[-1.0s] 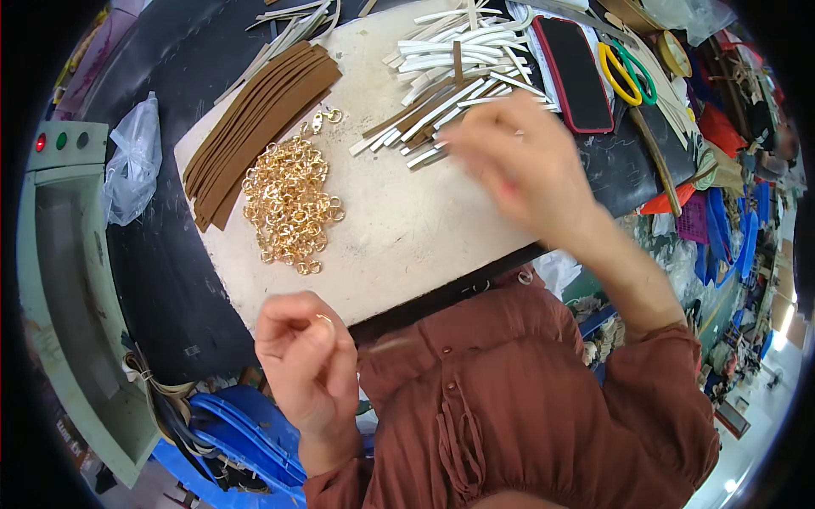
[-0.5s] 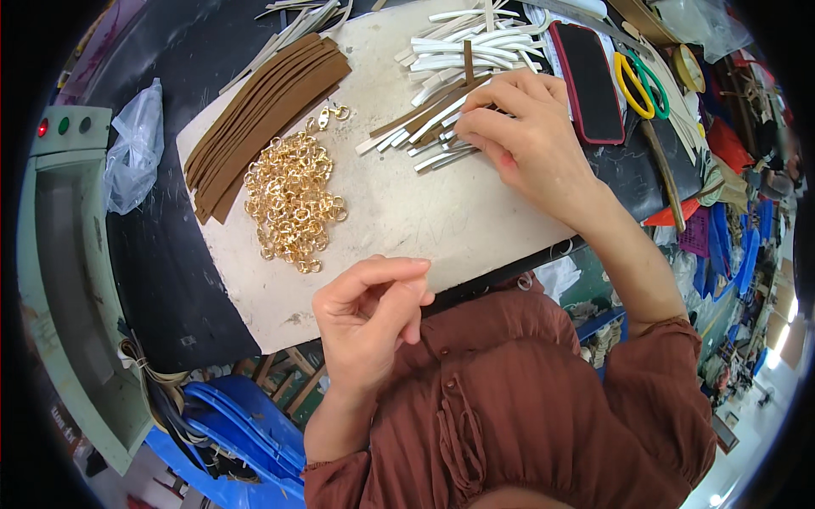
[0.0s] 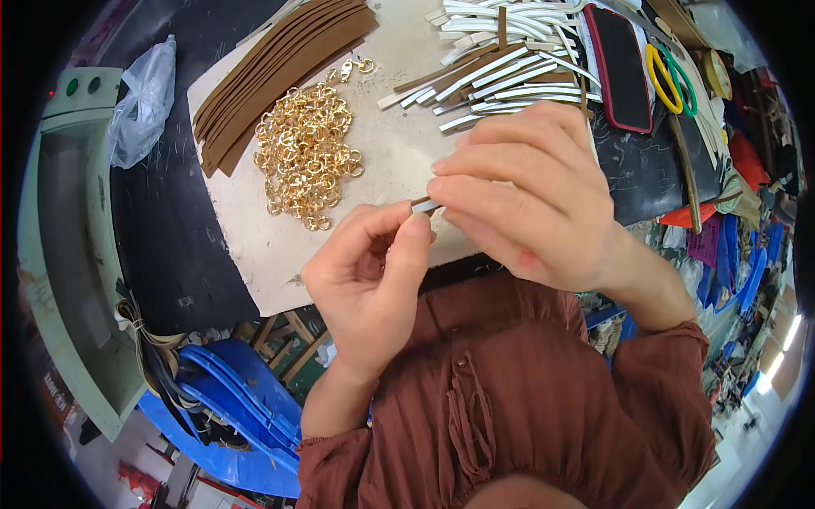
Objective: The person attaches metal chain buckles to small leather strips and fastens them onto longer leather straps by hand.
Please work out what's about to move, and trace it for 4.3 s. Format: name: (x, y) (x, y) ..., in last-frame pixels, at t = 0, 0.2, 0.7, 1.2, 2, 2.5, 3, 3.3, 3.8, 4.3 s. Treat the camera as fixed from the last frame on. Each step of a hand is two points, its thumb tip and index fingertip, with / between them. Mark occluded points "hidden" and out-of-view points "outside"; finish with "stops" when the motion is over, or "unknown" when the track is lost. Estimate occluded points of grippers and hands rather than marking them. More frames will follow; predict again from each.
gold metal chain buckle: (395, 272) (406, 270) (402, 267) (398, 265) (405, 245) (407, 251) (392, 276) (391, 278) (458, 220) hidden
small narrow brown leather strip: (427, 204) (431, 234) (442, 240) (438, 239) (417, 251) (470, 243) (490, 240) (490, 238) (534, 174) (528, 117)
left hand: (420, 222)/(419, 206) (428, 243)/(423, 230) (362, 278)/(364, 258) (391, 272)/(400, 236) (403, 257)/(384, 251) (400, 256)/(394, 235) (417, 269)/(398, 232) (421, 270)/(397, 230) (435, 214)/(402, 170) (299, 61)/(294, 51)
right hand: (469, 216)/(452, 194) (479, 248)/(457, 219) (570, 200)/(564, 205) (478, 253)/(458, 238) (456, 255)/(438, 251) (458, 247)/(445, 209) (463, 246)/(457, 218) (461, 243)/(460, 219) (558, 194)/(489, 159) (559, 147)/(543, 144)

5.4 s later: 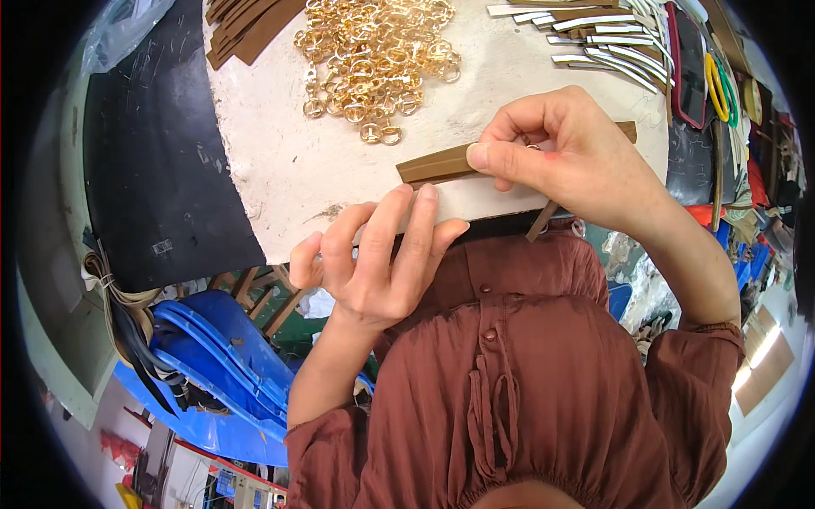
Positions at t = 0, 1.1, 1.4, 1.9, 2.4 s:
gold metal chain buckle: (535, 148) (541, 155) (530, 146) (527, 143) (574, 146)
small narrow brown leather strip: (544, 218) (609, 147) (603, 140) (593, 135) (604, 140)
long wide brown leather strap: (490, 154) (508, 153) (497, 153) (507, 155) (507, 155)
left hand: (454, 217)/(420, 192) (448, 221)/(419, 187) (450, 217)/(416, 178) (470, 226)/(447, 172) (542, 175)/(578, 125)
right hand: (478, 155)/(491, 173) (572, 157)/(578, 160) (559, 144)/(568, 150) (558, 140)/(567, 143) (623, 140)/(624, 137)

